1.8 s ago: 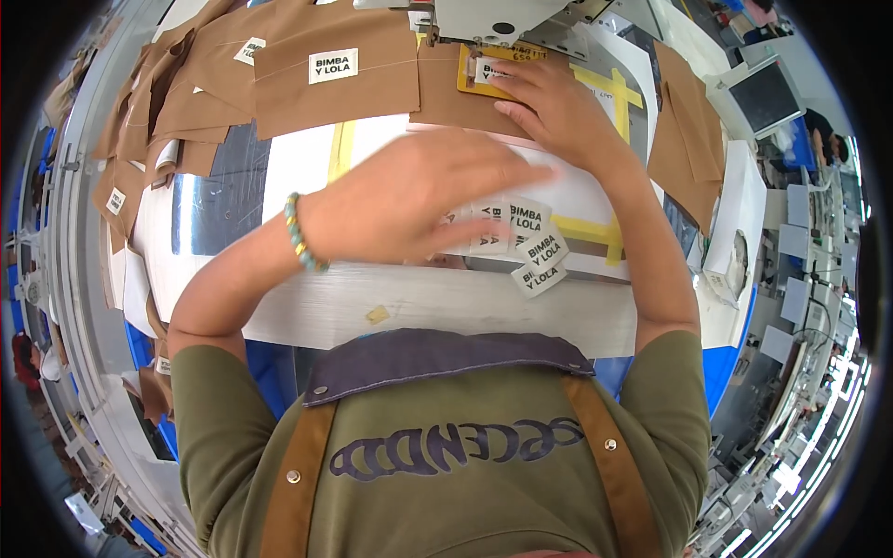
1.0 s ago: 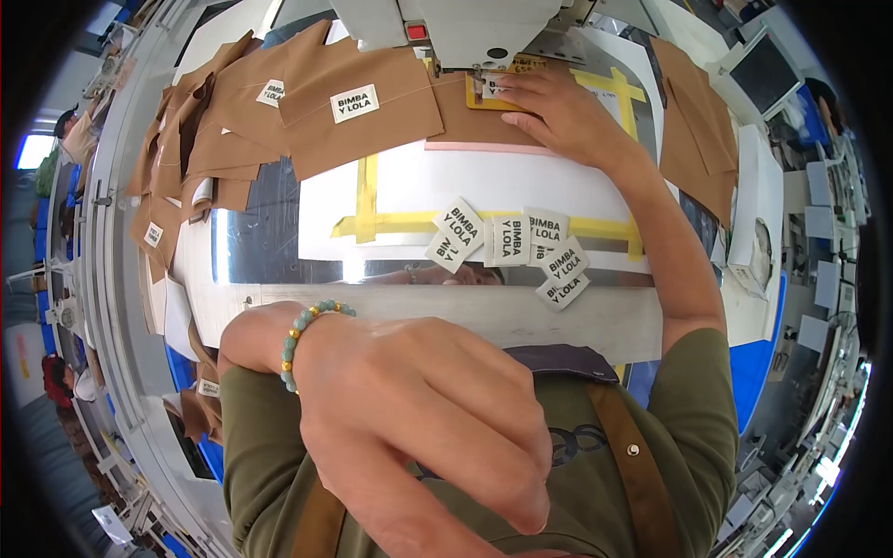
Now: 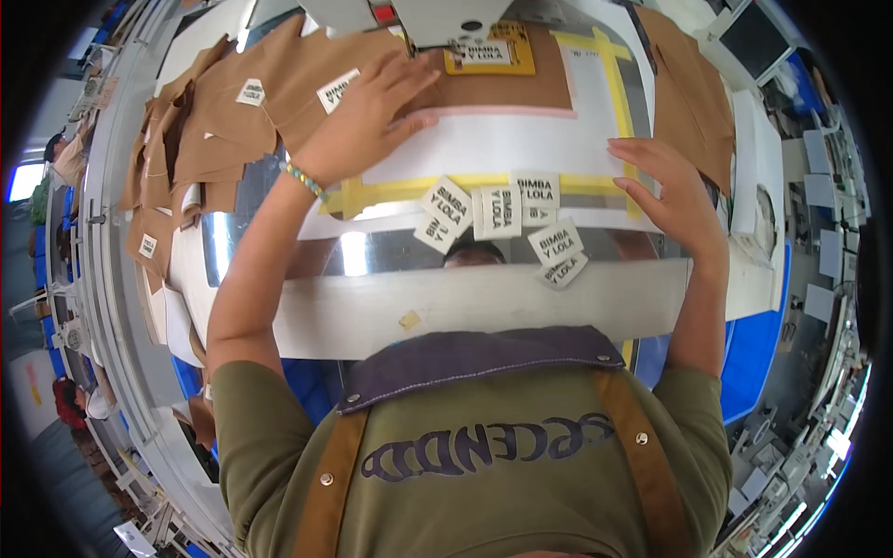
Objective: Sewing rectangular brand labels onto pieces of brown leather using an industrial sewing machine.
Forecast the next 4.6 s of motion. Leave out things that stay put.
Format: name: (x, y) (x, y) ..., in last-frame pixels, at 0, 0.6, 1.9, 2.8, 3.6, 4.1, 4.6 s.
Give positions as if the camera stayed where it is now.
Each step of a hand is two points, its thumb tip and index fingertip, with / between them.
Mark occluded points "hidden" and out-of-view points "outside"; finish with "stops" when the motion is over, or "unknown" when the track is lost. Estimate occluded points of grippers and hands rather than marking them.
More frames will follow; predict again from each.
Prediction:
brown leather piece: (488, 77) (464, 111) (455, 71) (491, 84) (450, 93) (291, 92) (300, 91)
brown leather piece: (691, 95) (691, 95) (691, 95) (691, 95) (691, 95) (687, 89) (713, 114)
brown leather piece with label: (332, 92) (332, 92) (332, 92) (332, 92) (300, 121) (252, 138) (218, 154)
left hand: (424, 119)/(433, 74) (429, 111)/(439, 75) (405, 99)/(421, 65) (448, 182)/(454, 138) (387, 109)/(381, 95) (238, 129)/(236, 123) (446, 159)/(469, 111)
right hand: (620, 182)/(612, 150) (566, 260)/(549, 232) (560, 160)/(553, 138) (553, 195)/(544, 165) (605, 155)/(598, 136) (698, 106)/(701, 91) (753, 55)/(735, 41)

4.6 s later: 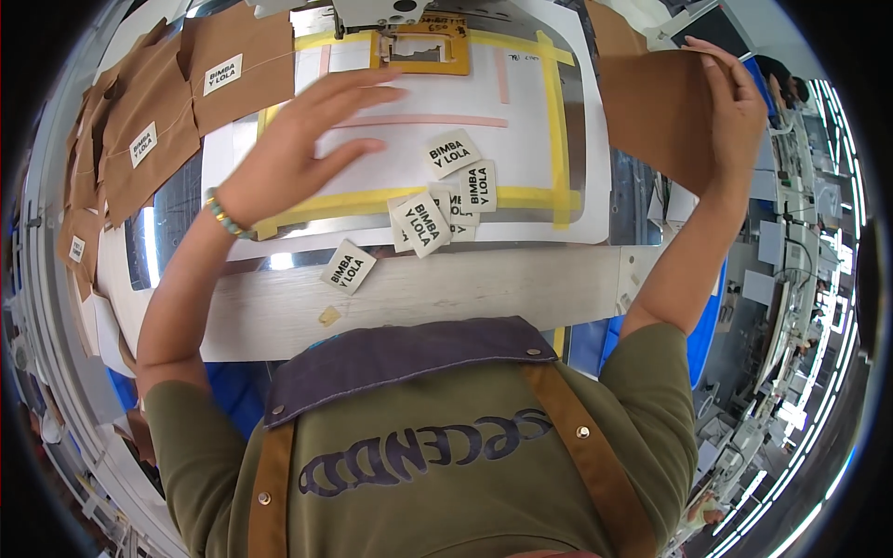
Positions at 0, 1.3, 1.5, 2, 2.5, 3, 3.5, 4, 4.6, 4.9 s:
brown leather piece: (659, 112) (467, 68) (441, 77) (403, 79) (412, 79) (404, 74) (403, 78) (407, 87) stops
white brand label: (347, 266) (347, 266) (347, 266) (347, 266) (347, 266) (347, 266) (347, 266) (351, 263) (375, 210) (395, 197)
left hand: (370, 147)/(398, 97) (419, 79)/(431, 81) (341, 91)/(352, 80) (361, 168)/(366, 107) (358, 165)/(364, 102) (344, 153)/(344, 104) (344, 158)/(345, 116) (345, 261)/(366, 217) (371, 209)/(384, 197) (401, 177)/(423, 159)
right hand: (711, 59)/(694, 44) (537, 133)/(534, 92) (492, 149)/(492, 95) (484, 145)/(486, 93) (487, 162)/(490, 107) (496, 151)/(500, 99) (494, 159)/(496, 108) (479, 185)/(468, 128) (443, 207)/(424, 182) (441, 212)/(423, 206)

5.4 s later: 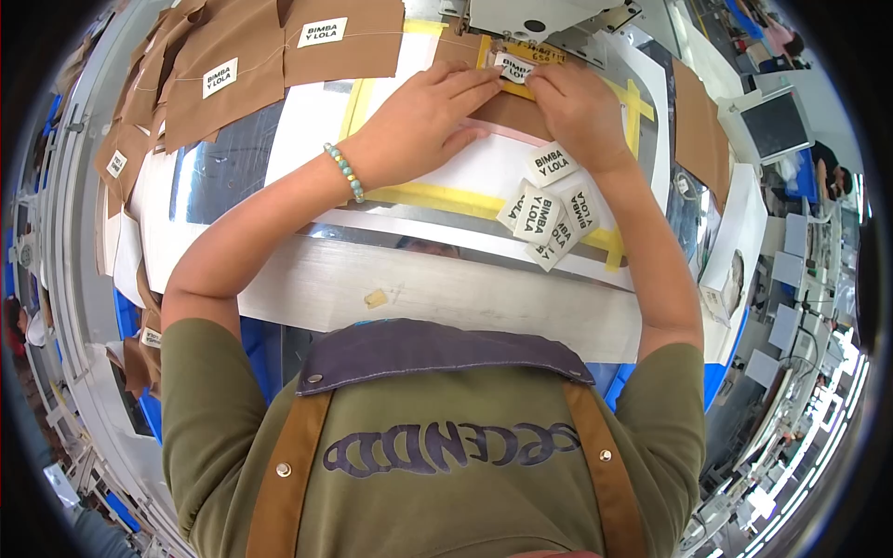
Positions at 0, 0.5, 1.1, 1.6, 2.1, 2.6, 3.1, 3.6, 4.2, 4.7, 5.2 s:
brown leather piece: (505, 98) (505, 98) (494, 94) (494, 91) (499, 74) (508, 76) (503, 92) (489, 93) (488, 88) (495, 74) (478, 68)
white brand label: (513, 68) (520, 73) (511, 66) (512, 69) (510, 54) (522, 54) (492, 57) (484, 60) (483, 56) (476, 49) (469, 43)
left hand: (479, 125)/(499, 81) (485, 113)/(502, 70) (535, 294)/(586, 271) outside outside (556, 384)/(624, 369) (461, 100)/(477, 56) (465, 94)/(482, 65) (467, 86)/(483, 68) (455, 78)/(471, 51) (394, 74)/(414, 39)
right hand: (540, 94)/(535, 85) (551, 111)/(542, 91) (544, 104)/(514, 78) (538, 108)/(512, 80) (536, 89)/(515, 61) (587, 138)/(574, 101) (675, 164)/(671, 150) (676, 165)/(672, 154) (679, 166)/(676, 155) (672, 168)/(671, 158) (691, 174)/(692, 162)

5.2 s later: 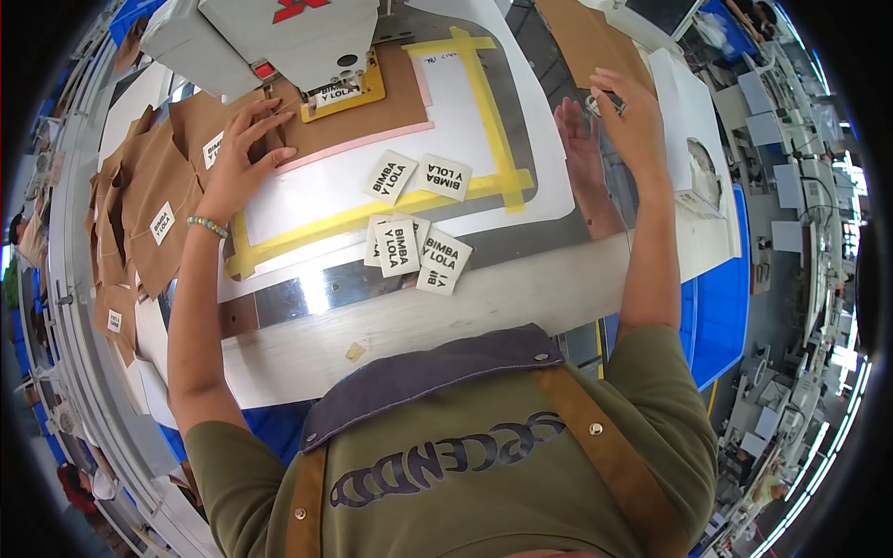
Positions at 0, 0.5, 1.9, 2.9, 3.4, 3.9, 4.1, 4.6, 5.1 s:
brown leather piece: (352, 112) (393, 114) (254, 136) (237, 133) (231, 144) stops
brown leather piece: (593, 42) (591, 44) (500, 65) (378, 120) stops
white brand label: (336, 93) (336, 93) (336, 93) (235, 130) (222, 140) (217, 148) stops
left hand: (290, 154)/(291, 116) (333, 142)/(325, 129) (376, 173)/(384, 135) (246, 163)/(224, 129) (252, 180)/(242, 139) (334, 207)/(337, 155) (330, 204)/(326, 153) (328, 201)/(321, 150) (332, 212)/(330, 161)
right hand: (597, 92)/(594, 79) (591, 80)/(594, 78) (485, 122)/(470, 116) (464, 168)/(449, 119) (458, 169)/(439, 118) (485, 175)/(470, 122) (481, 181)/(468, 125) (483, 185)/(467, 123) (484, 188)/(471, 129)

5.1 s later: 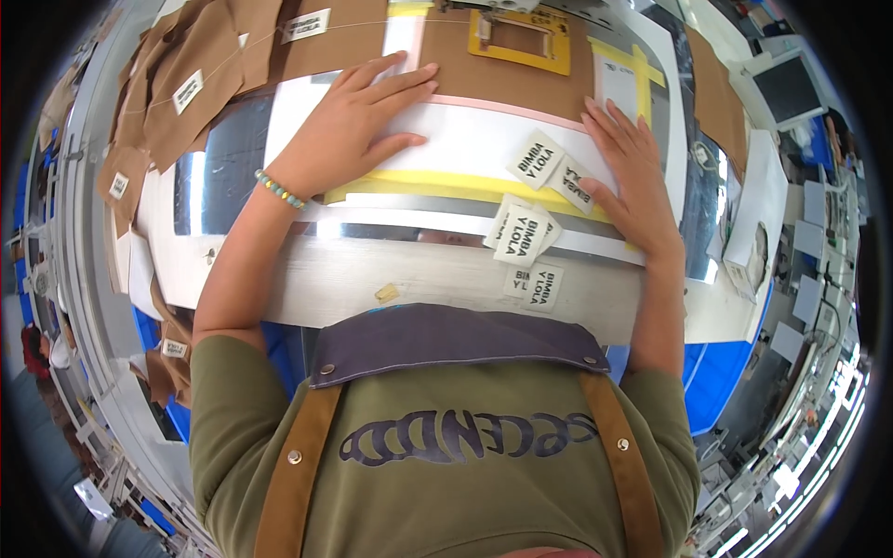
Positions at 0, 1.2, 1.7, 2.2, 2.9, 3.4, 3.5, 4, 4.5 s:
brown leather piece: (505, 67) (504, 69) (504, 69) (504, 69) (504, 69) (504, 69) (504, 69) (482, 60) (490, 63)
white brand label: (573, 184) (594, 112) (499, 128) (500, 183) (513, 46) (516, 46) (516, 46) (507, 42) (519, 44)
left hand: (413, 137)/(432, 84) (489, 175)/(517, 127) (484, 103)/(509, 98) (501, 144)/(537, 149) (485, 111)/(499, 57) (485, 97)/(495, 45) (485, 98)/(498, 48) (529, 196)/(585, 132) (531, 495)/(583, 521)
right hand: (578, 179)/(588, 117) (608, 166)/(615, 158) (553, 148)/(540, 125) (521, 158)/(509, 142) (537, 72)/(534, 58) (541, 86)/(538, 57) (540, 83)/(538, 57) (540, 81)/(521, 57) (535, 76)/(516, 50)

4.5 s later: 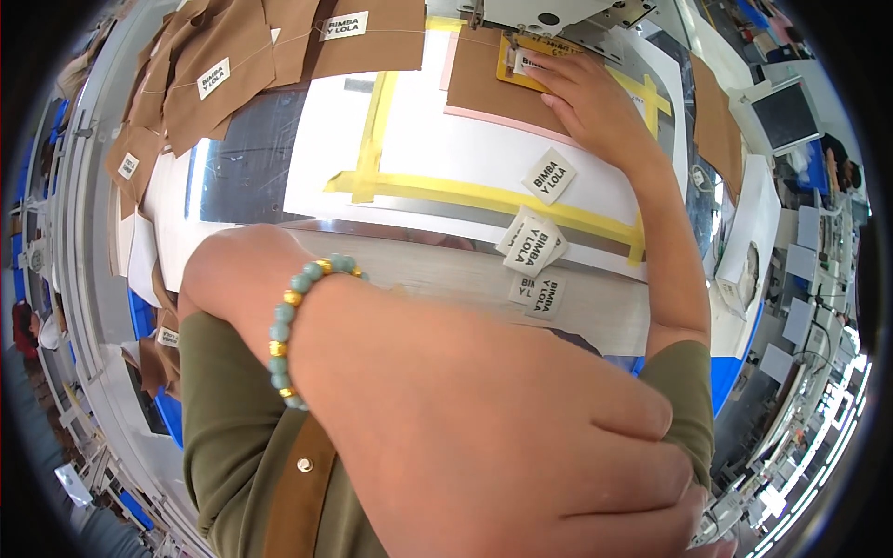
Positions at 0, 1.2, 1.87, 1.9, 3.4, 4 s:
brown leather piece: (513, 84) (541, 74) (510, 91) (510, 89) hidden hidden
white brand label: (532, 64) (531, 47) (496, 57) (496, 57) hidden hidden
bunch of white brand labels: (534, 261) (534, 261) (534, 261) (534, 261) (534, 261) (506, 318)
left hand: (561, 473)/(614, 489) (475, 87)/(497, 52) (475, 83)/(493, 61) (477, 84)/(495, 62) (429, 66)/(453, 42) (432, 80)/(450, 49)
right hand: (546, 96)/(530, 70) (672, 107)/(668, 98) (672, 105)/(667, 98) (672, 106)/(668, 100) (539, 334)/(521, 288) (499, 340)/(474, 306)

